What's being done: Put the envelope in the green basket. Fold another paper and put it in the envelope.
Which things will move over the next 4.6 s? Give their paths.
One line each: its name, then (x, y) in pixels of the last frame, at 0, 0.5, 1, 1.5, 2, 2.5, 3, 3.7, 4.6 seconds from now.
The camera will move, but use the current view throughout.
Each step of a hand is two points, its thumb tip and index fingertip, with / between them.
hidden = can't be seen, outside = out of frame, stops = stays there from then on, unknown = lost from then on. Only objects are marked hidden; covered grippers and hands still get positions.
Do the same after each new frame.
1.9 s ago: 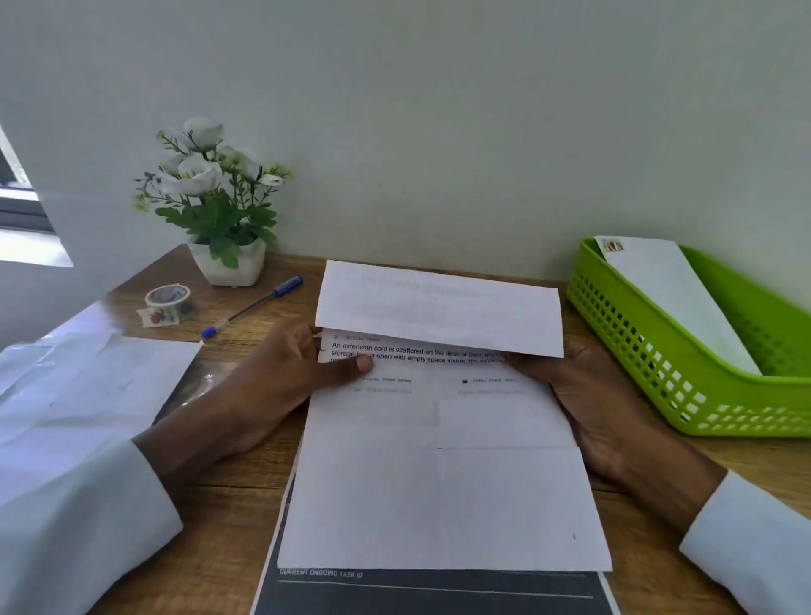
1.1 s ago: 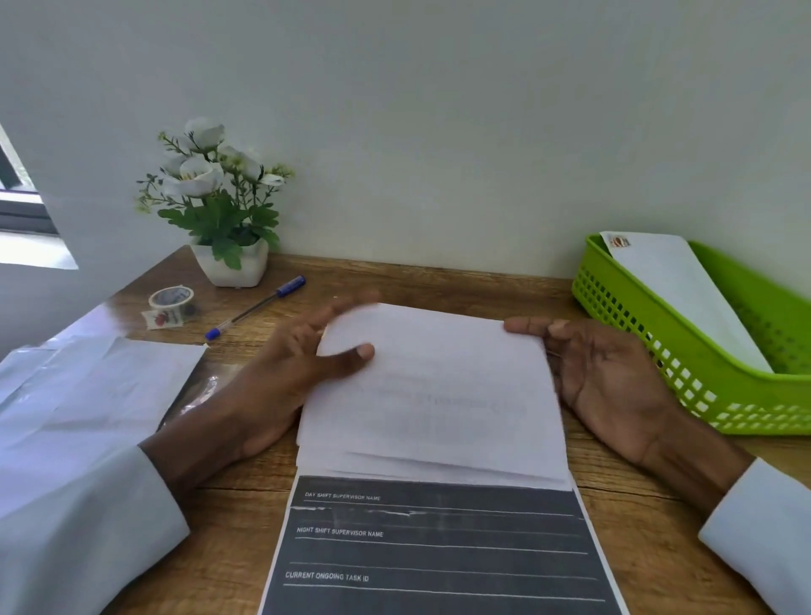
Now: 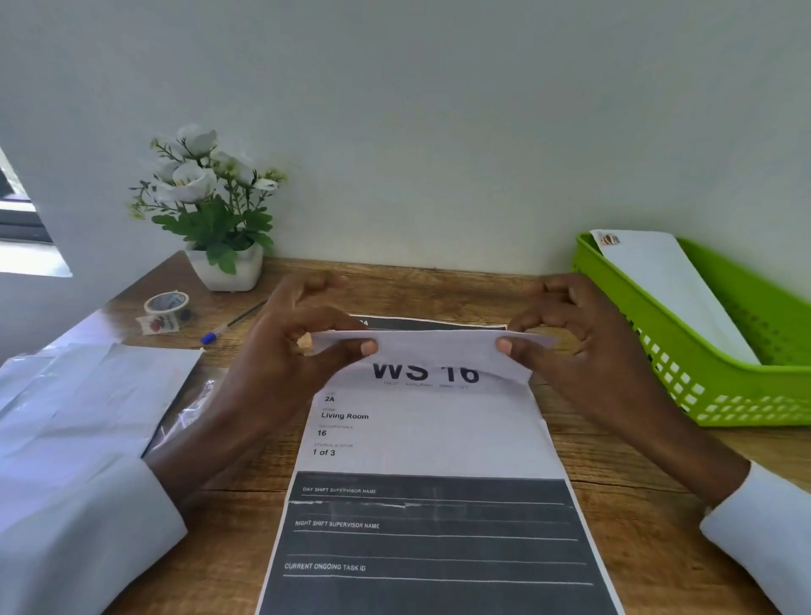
white printed letter sheet: (433, 342) (443, 351) (428, 380) (412, 382) (441, 390) stops
long white envelope: (112, 412) (112, 412) (112, 412) (112, 412) (112, 412) (37, 535) outside (224, 347) (398, 308)
left hand: (374, 342)/(370, 331) (365, 329)/(373, 338) (353, 355)/(350, 305) (362, 368)/(362, 351) (113, 375)/(90, 373) (112, 415)/(60, 364) (42, 376)/(48, 351) (294, 258)/(298, 244) (443, 385)/(428, 224)
right hand: (498, 344)/(507, 335) (494, 343)/(502, 335) (505, 370)/(513, 347) (460, 359)/(468, 336) (202, 356)/(207, 347) (163, 376)/(173, 347) (135, 348)/(146, 310) (353, 242)/(371, 203) (506, 267)/(482, 271)

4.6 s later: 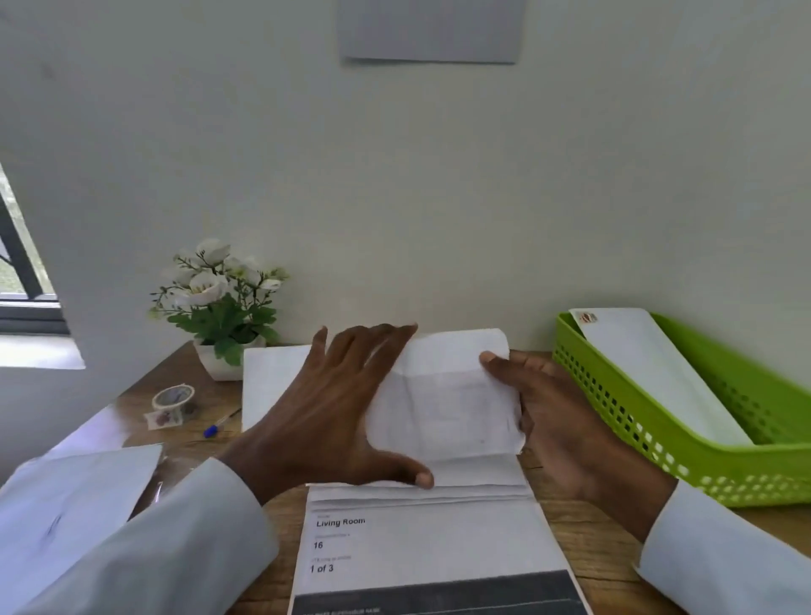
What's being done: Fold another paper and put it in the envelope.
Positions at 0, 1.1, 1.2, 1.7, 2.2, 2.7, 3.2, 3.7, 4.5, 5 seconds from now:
white printed letter sheet: (463, 478) (463, 478) (463, 478) (463, 478) (402, 478) (483, 409) (488, 408) (486, 440) (467, 425) (475, 427)
long white envelope: (387, 403) (405, 414) (402, 417) (358, 389) (338, 397) (319, 371) (305, 362) (319, 371) (336, 386) (340, 392)
left hand: (431, 479)/(412, 323) (416, 472)/(413, 344) (417, 475)/(415, 346) (368, 446)/(370, 324) (345, 455)/(356, 352) (323, 428)/(325, 319) (313, 419)/(306, 308) (318, 428)/(322, 318) (346, 448)/(359, 331) (349, 462)/(375, 339)
right hand: (485, 357)/(464, 360) (471, 447)/(424, 396) (468, 436)/(424, 407) (486, 363)/(473, 378) (417, 493)/(416, 427) (481, 409)/(466, 382) (498, 410)/(475, 390) (481, 418)/(472, 424) (496, 412)/(483, 404) (499, 401)/(482, 400)

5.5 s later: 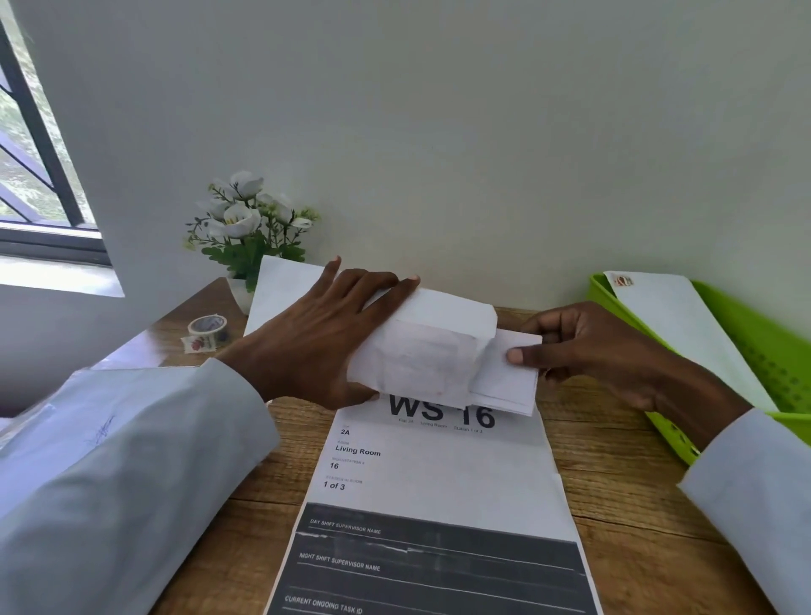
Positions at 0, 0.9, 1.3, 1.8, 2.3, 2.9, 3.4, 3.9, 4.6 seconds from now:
long white envelope: (378, 332) (402, 337) (399, 320) (413, 365) (423, 425) (408, 418) (431, 431) (406, 423) (436, 418)
left hand: (384, 396)/(407, 279) (414, 398)/(425, 275) (420, 382)/(411, 254) (449, 294)/(411, 221) (423, 273)/(428, 250) (419, 274)/(419, 246) (422, 287)/(413, 279) (413, 247)/(392, 263) (392, 265)/(396, 276)
right hand: (512, 360)/(503, 351) (490, 357)/(475, 350) (521, 277)/(488, 328) (532, 260)/(547, 250) (499, 279)/(507, 253) (486, 300)/(490, 271) (490, 297)/(490, 289) (409, 273)/(417, 276) (459, 287)/(445, 274)

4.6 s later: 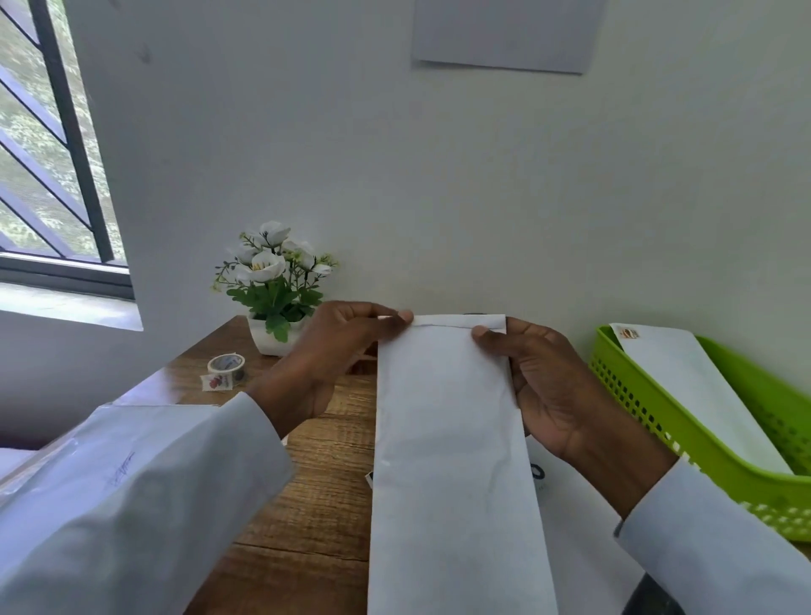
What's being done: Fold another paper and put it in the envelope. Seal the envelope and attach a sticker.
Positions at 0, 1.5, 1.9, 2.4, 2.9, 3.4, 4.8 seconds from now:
long white envelope: (452, 469) (458, 417) (440, 392) (444, 466) (423, 465) stops
left hand: (411, 316)/(413, 326) (373, 276)/(382, 272) (363, 342)/(370, 335) (334, 422)/(359, 425) (325, 401)/(335, 397) (185, 368)/(204, 359) (205, 378)/(216, 334)
right hand: (473, 338)/(460, 325) (462, 393)/(448, 379) (510, 431)/(475, 398) (425, 508)/(414, 447) (381, 461)/(397, 422) (247, 382)/(249, 374) (230, 387)/(230, 361)

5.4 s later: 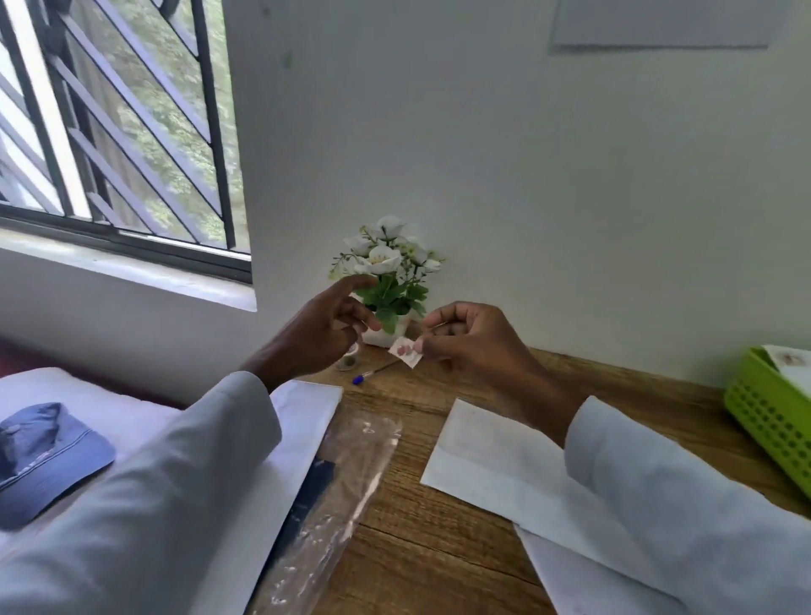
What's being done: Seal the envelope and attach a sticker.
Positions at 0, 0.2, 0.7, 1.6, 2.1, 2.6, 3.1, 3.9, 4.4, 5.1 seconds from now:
long white envelope: (551, 495) (551, 495) (591, 504) (575, 506) (582, 507) (580, 507) (579, 505) (582, 483) (720, 383) outside
small red and white sticker: (405, 351) (487, 369) (670, 449) (691, 464) (686, 469) (681, 470) (685, 468) (696, 419) (667, 221) outside
left hand: (352, 334)/(380, 285) (436, 364)/(454, 353) (646, 489)/(624, 432) (666, 456)/(659, 458) (675, 452)/(663, 451) (683, 455)/(659, 451) (686, 455)/(666, 453) (652, 407)/(626, 419) (641, 280)/(645, 289) outside
right hand: (418, 349)/(422, 329) (501, 372)/(504, 354) (698, 456)/(703, 439) (708, 468)/(735, 463) (703, 468)/(736, 469) (702, 474)/(730, 478) (695, 473)/(688, 470) (717, 457)/(702, 450) (807, 357)/(786, 350) outside

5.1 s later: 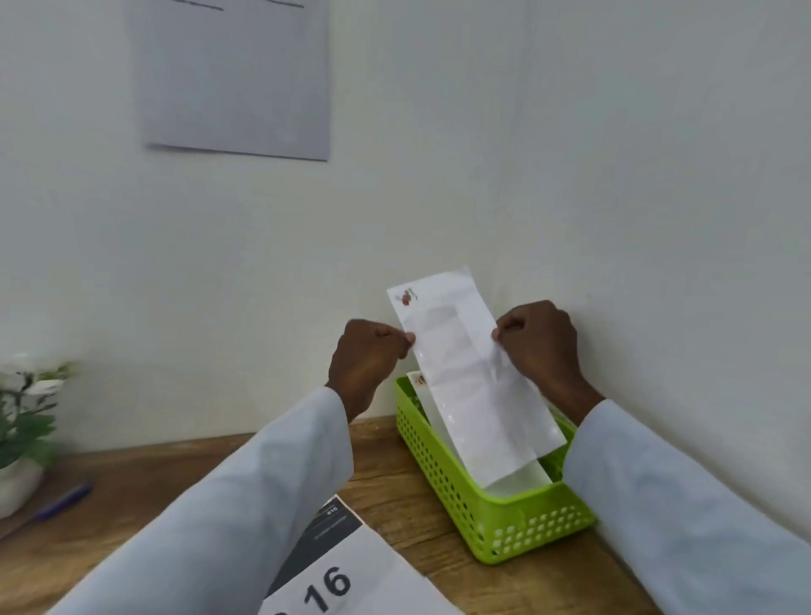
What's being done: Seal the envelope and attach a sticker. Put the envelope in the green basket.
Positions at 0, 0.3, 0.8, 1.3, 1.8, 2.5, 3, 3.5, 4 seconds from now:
long white envelope: (469, 377) (485, 419) (479, 428) stops
black and white WS 16 sheet: (367, 577) (367, 577) (367, 577) (367, 577) outside outside (232, 584) (222, 574) (242, 575)
small red and white sticker: (407, 297) (425, 357) (431, 382) stops
left hand: (414, 334)/(413, 348) (431, 390)/(415, 392) (433, 406)/(411, 391) (398, 439)/(382, 452) outside/(244, 559) (180, 513)/(163, 503) (151, 554)/(163, 490) (133, 533)/(157, 492) (97, 556)/(146, 493)
right hand: (500, 331)/(496, 333) (510, 388)/(513, 381) (517, 404)/(512, 396) (454, 413)/(464, 414) (328, 611)/(349, 554) (281, 535)/(295, 509) (303, 497)/(308, 480) (315, 510)/(294, 487) (329, 481)/(310, 481)

